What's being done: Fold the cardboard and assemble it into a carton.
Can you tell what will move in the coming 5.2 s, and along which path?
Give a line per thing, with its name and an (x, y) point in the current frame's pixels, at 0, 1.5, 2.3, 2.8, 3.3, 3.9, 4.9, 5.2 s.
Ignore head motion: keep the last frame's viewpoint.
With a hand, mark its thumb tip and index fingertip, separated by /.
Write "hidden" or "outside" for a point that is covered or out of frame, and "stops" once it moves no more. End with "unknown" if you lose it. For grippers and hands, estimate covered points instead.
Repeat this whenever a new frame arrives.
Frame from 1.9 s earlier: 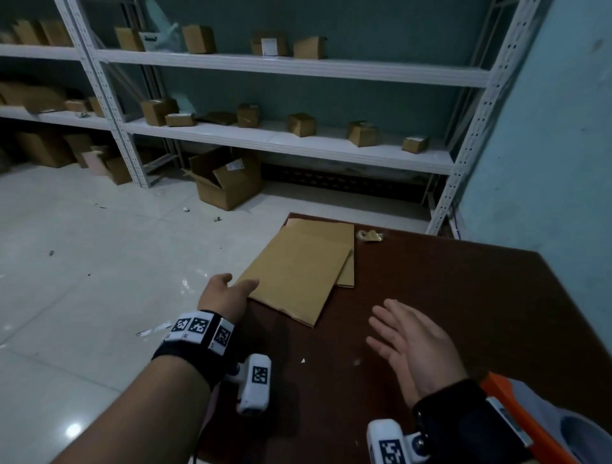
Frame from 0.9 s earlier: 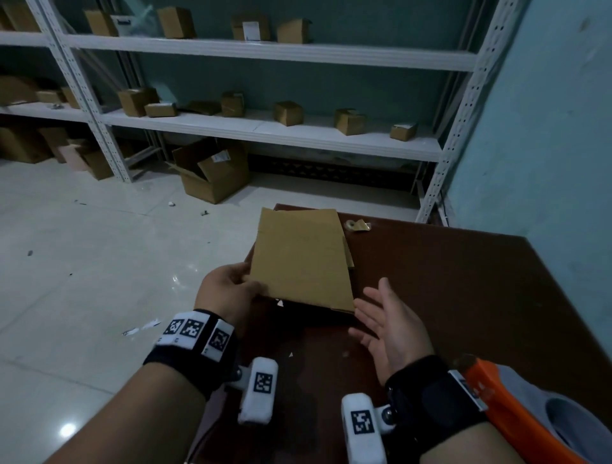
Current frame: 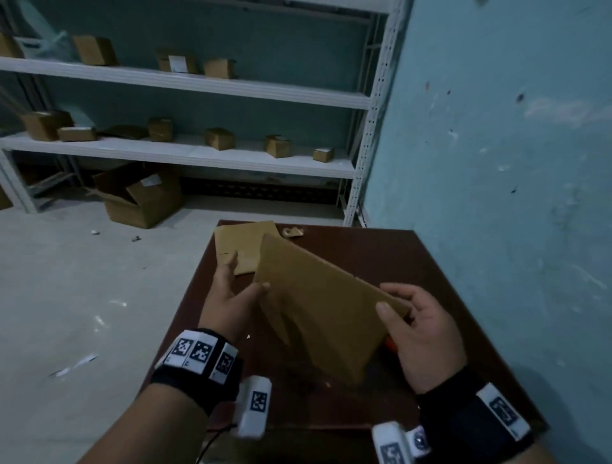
brown cardboard carton: (323, 306) (332, 334) (342, 327) (324, 346) (325, 330) (337, 318) (332, 319) (329, 320)
left hand: (267, 282)/(235, 249) (303, 281)/(281, 256) (296, 296)/(297, 254) (290, 276)/(264, 245) (280, 282)/(267, 251) (291, 276)/(291, 255) (311, 301)/(301, 259) (309, 290)/(293, 245)
right hand: (378, 306)/(380, 292) (342, 296)/(334, 286) (385, 259)/(385, 290) (407, 308)/(364, 283) (365, 357)/(349, 297) (375, 296)/(384, 274) (370, 306)/(374, 272) (366, 310)/(358, 290)

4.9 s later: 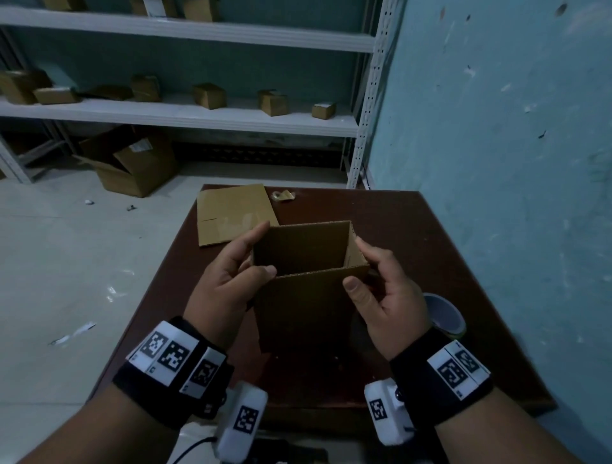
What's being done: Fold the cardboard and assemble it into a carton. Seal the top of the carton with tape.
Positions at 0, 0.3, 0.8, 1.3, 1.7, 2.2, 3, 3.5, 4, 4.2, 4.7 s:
brown cardboard carton: (306, 292) (303, 293) (302, 292) (299, 294) (296, 294) (294, 294) (297, 303) (301, 300) (304, 304) (304, 306) (303, 311)
orange tape dispenser: (442, 316) (442, 316) (442, 316) (442, 316) (442, 316) (442, 316) (442, 316) (442, 316) (395, 305) (400, 266) (312, 251)
left hand: (280, 272)/(271, 222) (280, 258)/(260, 205) (261, 250)/(267, 238) (276, 262)/(280, 235) (278, 274)/(276, 235) (267, 276)/(268, 230) (271, 265)/(255, 282) (271, 271)/(260, 273) (276, 273)/(264, 273) (276, 273)/(264, 272) (281, 273)/(271, 274)
right hand: (351, 277)/(359, 236) (346, 282)/(340, 258) (346, 279)/(335, 265) (341, 284)/(329, 272) (345, 278)/(325, 277) (335, 272)/(351, 229) (334, 262)/(331, 267) (380, 243)/(368, 256) (392, 311)/(408, 284) (397, 259)/(400, 253) (291, 206)/(326, 242)

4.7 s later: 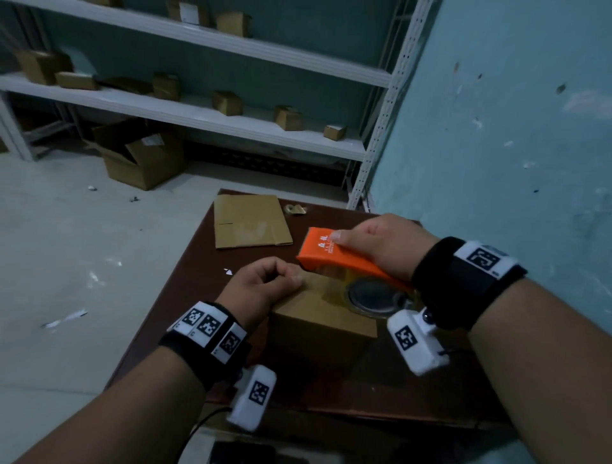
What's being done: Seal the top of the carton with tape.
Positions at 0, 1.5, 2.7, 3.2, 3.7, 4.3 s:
brown cardboard carton: (323, 320) (313, 333) (323, 323) stops
orange tape dispenser: (356, 271) (299, 280) (405, 291) (451, 314) (427, 312) (463, 336)
left hand: (307, 285)/(296, 284) (260, 290)/(267, 269) (320, 336)/(291, 277) (318, 336)/(291, 278) (322, 336)/(279, 239) (332, 330)/(347, 276)
right hand: (329, 228)/(352, 262) (274, 253)/(314, 263) (364, 262)/(399, 275) (411, 287)/(431, 300) (383, 292)/(409, 302) (429, 324)/(462, 323)

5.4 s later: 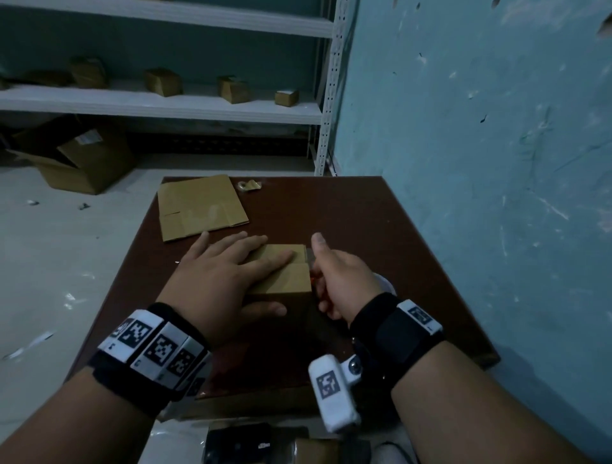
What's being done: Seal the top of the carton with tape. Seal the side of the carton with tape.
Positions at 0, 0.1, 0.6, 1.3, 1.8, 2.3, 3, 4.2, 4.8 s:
brown cardboard carton: (279, 292) (280, 291) (276, 290) (262, 289) (260, 291) (260, 293) (266, 281) (248, 288) (248, 288)
orange tape dispenser: (382, 284) (382, 284) (382, 284) (382, 284) (382, 284) (353, 292) (382, 250) (347, 308) (367, 295)
left hand: (288, 307)/(295, 246) (287, 306)/(292, 245) (290, 298)/(270, 236) (218, 237)/(212, 231) (196, 215)/(223, 241) (242, 271)/(198, 256) (252, 250)/(218, 226) (283, 263)/(285, 274) (210, 275)/(220, 288)
right hand: (314, 236)/(308, 278) (302, 242)/(305, 279) (305, 260)/(294, 271) (297, 239)/(290, 236) (311, 244)/(295, 239) (335, 295)/(351, 268) (375, 265)/(383, 238) (318, 352)/(323, 253) (343, 323)/(340, 235)

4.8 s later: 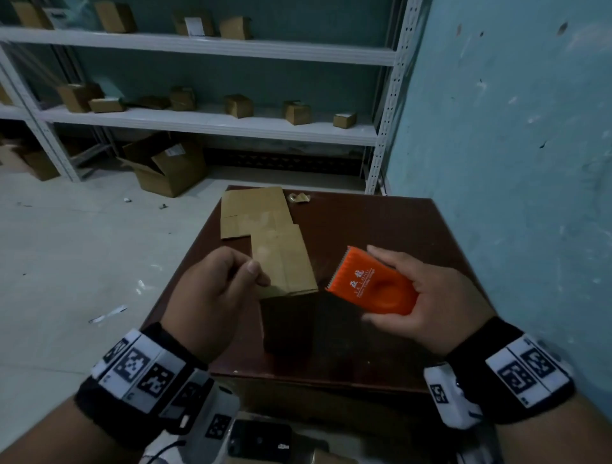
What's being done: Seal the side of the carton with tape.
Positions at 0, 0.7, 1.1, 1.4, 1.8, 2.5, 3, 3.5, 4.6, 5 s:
brown cardboard carton: (286, 285) (286, 285) (286, 285) (283, 272) (283, 268) (287, 265) (287, 265) (286, 265) (293, 267) (304, 263)
orange tape dispenser: (378, 285) (357, 287) (350, 279) (344, 277) (341, 276) (343, 273) (362, 273) (347, 270) (360, 296) (361, 297)
left hand: (254, 263)/(260, 274) (248, 298)/(248, 310) (246, 297)/(239, 288) (279, 288)/(282, 277) (273, 300)/(285, 269) (286, 285)/(292, 256) (287, 280)/(293, 256) (289, 280)/(293, 256) (325, 289)/(292, 268) (318, 280)/(306, 241)
right hand: (365, 323)/(372, 243) (342, 304)/(356, 253) (335, 294)/(355, 249) (331, 291)/(349, 246) (331, 290)/(345, 249) (332, 282)/(342, 243) (346, 281)/(360, 246) (329, 276)/(351, 254) (353, 301)/(368, 286) (354, 304)/(369, 288)

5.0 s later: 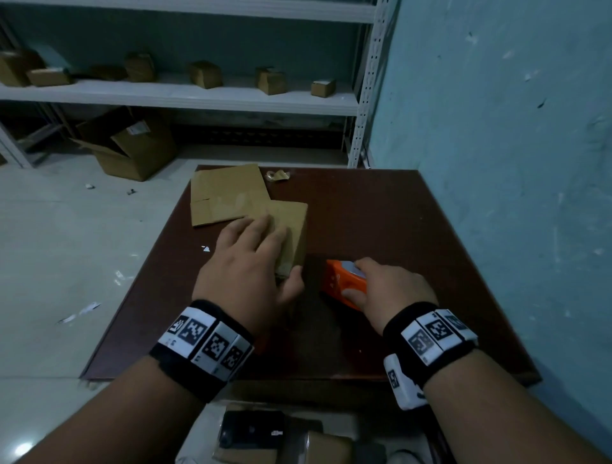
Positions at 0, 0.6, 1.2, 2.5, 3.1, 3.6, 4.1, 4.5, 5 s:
brown cardboard carton: (285, 251) (268, 252) (249, 245) (239, 251) (239, 251) (241, 240) (245, 240) (247, 241) (248, 245)
orange tape dispenser: (349, 282) (363, 258) (354, 248) (319, 257) (309, 249) (309, 242) (320, 238) (338, 240) (354, 231)
left hand: (301, 270)/(285, 226) (263, 252)/(271, 240) (270, 241)/(271, 217) (197, 264)/(196, 269) (207, 251)/(207, 252) (241, 252)/(238, 240) (234, 251)/(244, 238) (235, 254)/(244, 239) (236, 259)/(244, 244)
right hand: (342, 290)/(357, 272) (358, 262)/(370, 232) (355, 259)/(357, 217) (309, 277)/(323, 229) (295, 268)/(319, 227) (297, 262)/(320, 222) (312, 252)/(328, 212) (327, 247)/(343, 212) (345, 230)/(362, 214)

